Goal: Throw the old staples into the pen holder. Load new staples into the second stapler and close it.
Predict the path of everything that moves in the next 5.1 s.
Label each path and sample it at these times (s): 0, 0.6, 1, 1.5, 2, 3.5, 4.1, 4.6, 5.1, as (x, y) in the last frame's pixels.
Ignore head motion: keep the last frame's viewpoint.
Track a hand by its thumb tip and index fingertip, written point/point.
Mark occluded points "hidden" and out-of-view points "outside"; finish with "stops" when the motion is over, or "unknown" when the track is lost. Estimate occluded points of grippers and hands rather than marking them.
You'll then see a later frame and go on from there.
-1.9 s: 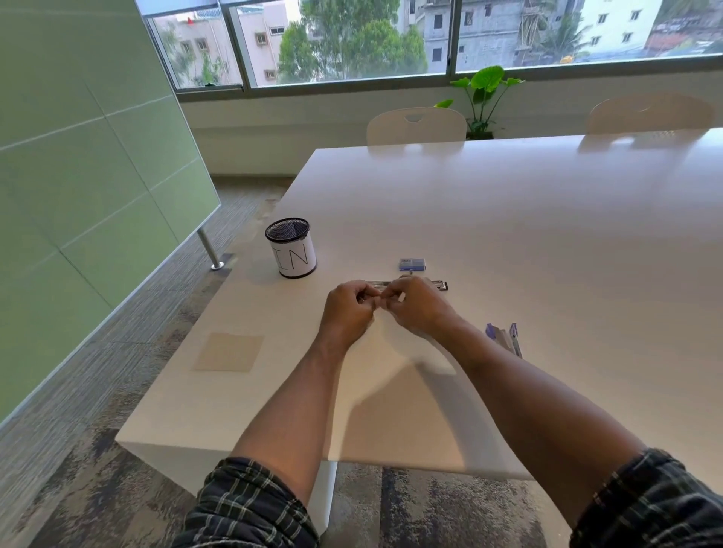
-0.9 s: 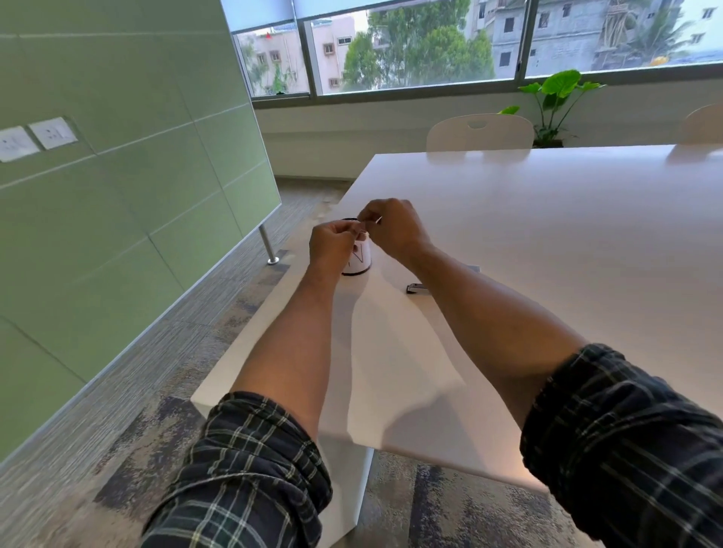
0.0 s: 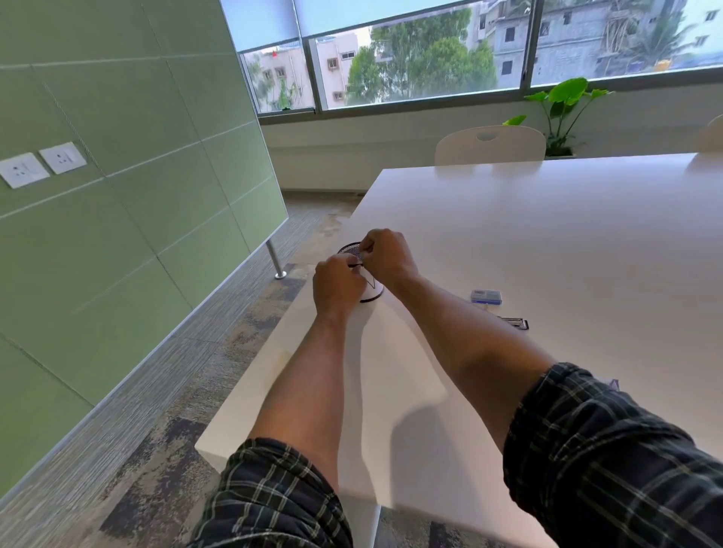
small blue staple box: (486, 297) (486, 297) (486, 297) (486, 297) (493, 296) (484, 286) stops
left hand: (354, 269)/(359, 259) (377, 245)/(378, 245) (441, 248)/(445, 250) (477, 280)/(483, 272) (476, 299)/(486, 290) (465, 293)/(471, 281) (467, 293)/(476, 285) (464, 293)/(471, 284) (464, 290)/(471, 282)
right hand: (372, 256)/(364, 256) (394, 247)/(389, 247) (457, 253)/(454, 254) (506, 286)/(505, 277) (505, 306)/(500, 293) (516, 291)/(508, 290) (504, 290)/(506, 289) (522, 270)/(525, 271) (513, 281)/(508, 282)

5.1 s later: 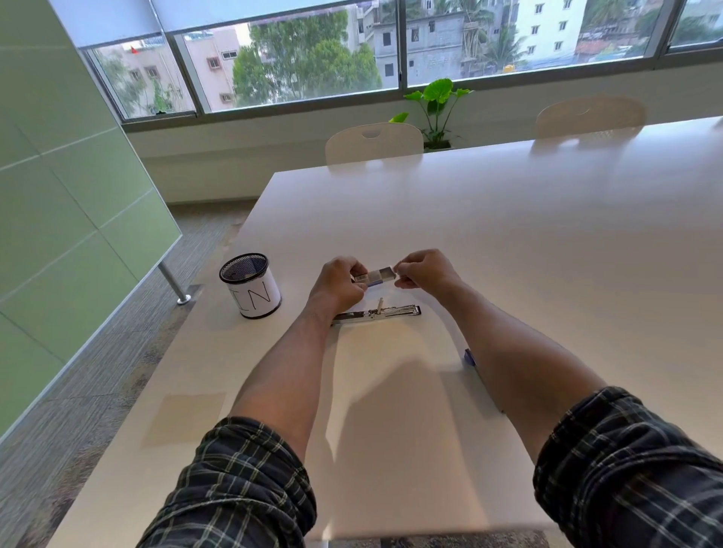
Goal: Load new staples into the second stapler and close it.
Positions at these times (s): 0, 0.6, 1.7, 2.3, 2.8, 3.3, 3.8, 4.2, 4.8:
black and silver stapler: (377, 313) (377, 313) (377, 313) (377, 313) (381, 311) (381, 308) (382, 303) (377, 297) (378, 294)
strip of new staples: (391, 272) (388, 276) hidden hidden hidden (395, 291) (393, 292) (383, 290) (380, 288)
left hand: (359, 287)/(364, 278) (362, 288)/(365, 277) (365, 292)/(372, 290) (363, 288)/(368, 291) (371, 322)/(374, 312) (370, 313)/(386, 281) (361, 314)/(374, 295) (363, 307)/(373, 291) (364, 298)/(370, 286)
right hand: (402, 271)/(398, 273) (390, 280)/(397, 280) (399, 287)/(399, 291) (399, 280)/(397, 283) (386, 301)/(379, 295) (405, 292)/(395, 289) (401, 296)/(399, 293) (391, 298)/(390, 290) (392, 293)/(387, 287)

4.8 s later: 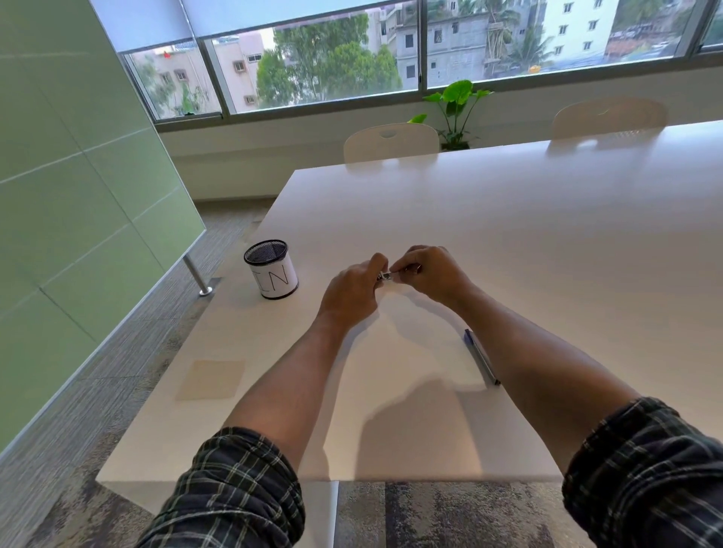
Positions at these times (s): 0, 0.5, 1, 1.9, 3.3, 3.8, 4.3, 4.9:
black and silver stapler: (386, 276) (387, 280) (389, 280) (396, 278) (393, 289) (396, 293) (401, 295) (351, 294)
left hand: (374, 281)/(379, 270) (372, 285)/(379, 274) (374, 285)/(380, 274) (365, 288)/(384, 273) (402, 290)/(394, 277) (404, 294)/(401, 285) (388, 284)/(403, 288) (325, 297)/(325, 305)
right hand: (399, 278)/(395, 272) (401, 283)/(396, 276) (396, 289)/(388, 279) (411, 291)/(404, 273) (392, 275)/(394, 265) (389, 276)/(401, 285) (381, 270)/(392, 289) (324, 287)/(338, 297)

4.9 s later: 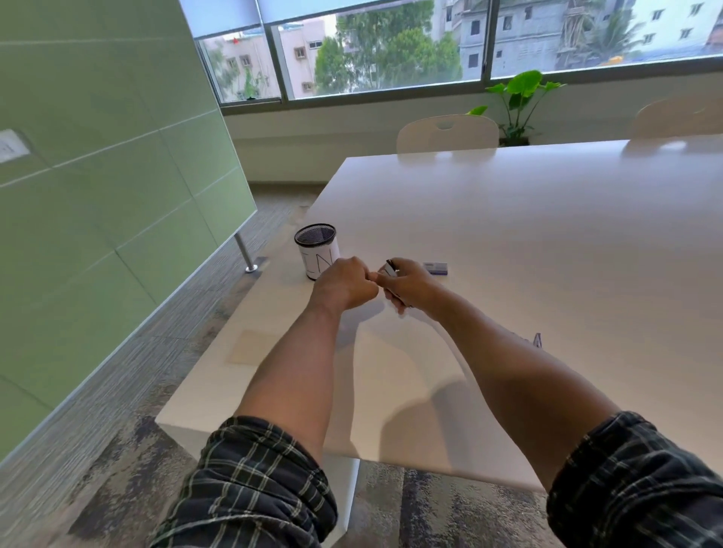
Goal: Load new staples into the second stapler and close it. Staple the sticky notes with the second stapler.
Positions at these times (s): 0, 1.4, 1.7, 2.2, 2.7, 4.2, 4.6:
black and silver stapler: (394, 284) (296, 316) (302, 312) (371, 269) (433, 245) (449, 270) (452, 266)
pale yellow sticky notes: (253, 348) (262, 352) (266, 349) (332, 290) (403, 273) (411, 276) (418, 276)
left hand: (369, 284)/(368, 291) (267, 346)/(255, 316) (271, 340)/(274, 335) (333, 274)/(326, 277) (394, 283)/(395, 279) (401, 272)/(400, 265) (397, 292)/(422, 273)
right hand: (369, 273)/(382, 285) (269, 344)/(302, 323) (275, 340)/(307, 326) (347, 289)/(365, 288) (412, 261)/(424, 258) (425, 292)/(434, 284) (425, 282)/(446, 284)

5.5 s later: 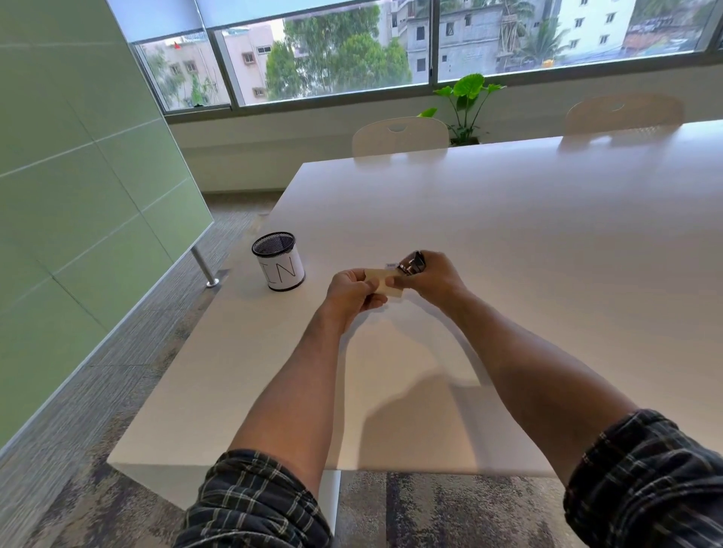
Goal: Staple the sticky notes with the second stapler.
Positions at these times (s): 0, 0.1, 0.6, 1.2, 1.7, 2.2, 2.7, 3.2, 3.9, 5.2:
black and silver stapler: (412, 263) (416, 259) (412, 262) (403, 267) (405, 268) (409, 265) (418, 271) (408, 286) (406, 292) (412, 291)
pale yellow sticky notes: (383, 281) (385, 281) (382, 272) (377, 276) (377, 277) (379, 282) (382, 262) (380, 253) (395, 264) (403, 265)
left hand: (374, 284)/(379, 280) (375, 282)/(379, 278) (380, 276)/(379, 273) (374, 271)/(369, 271) (379, 271)/(370, 272) (379, 275)/(372, 273) (379, 273)/(372, 267) (374, 262)/(365, 254) (393, 267)/(378, 266) (398, 268)/(388, 262)
right hand: (385, 284)/(400, 276) (388, 277)/(401, 270) (391, 285)/(401, 278) (387, 297)/(401, 287) (382, 297)/(398, 289) (381, 287)/(397, 281) (386, 272)/(398, 282) (404, 254)/(387, 278) (391, 267)/(390, 274) (398, 263)/(396, 275)

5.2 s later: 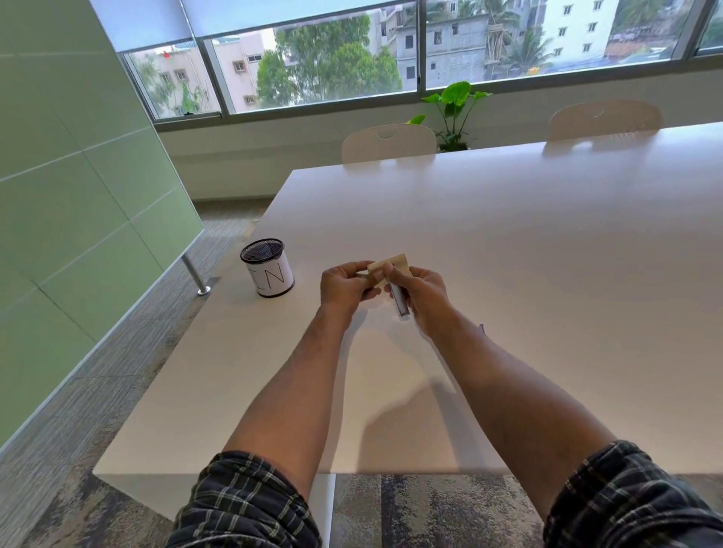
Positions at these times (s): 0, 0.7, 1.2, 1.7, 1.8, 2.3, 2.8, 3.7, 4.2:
black and silver stapler: (399, 295) (399, 294) (400, 290) (401, 291) (402, 291) (406, 280) (420, 272) (425, 278) (388, 266)
pale yellow sticky notes: (390, 269) (391, 268) (397, 263) (395, 264) (395, 263) (375, 256) (375, 257) (381, 266) (339, 253)
left hand: (385, 272)/(375, 266) (386, 272)/(379, 265) (392, 259)/(393, 269) (404, 267)/(404, 270) (406, 267)/(405, 270) (364, 264)/(376, 263) (379, 282)/(379, 285) (380, 269)/(378, 270) (341, 258)/(336, 261)
right hand: (384, 267)/(383, 279) (388, 264)/(384, 278) (386, 258)/(387, 277) (388, 264)/(390, 280) (388, 266)/(392, 281) (408, 252)/(395, 267) (381, 257)/(380, 276) (389, 269)/(402, 273) (357, 260)/(360, 264)

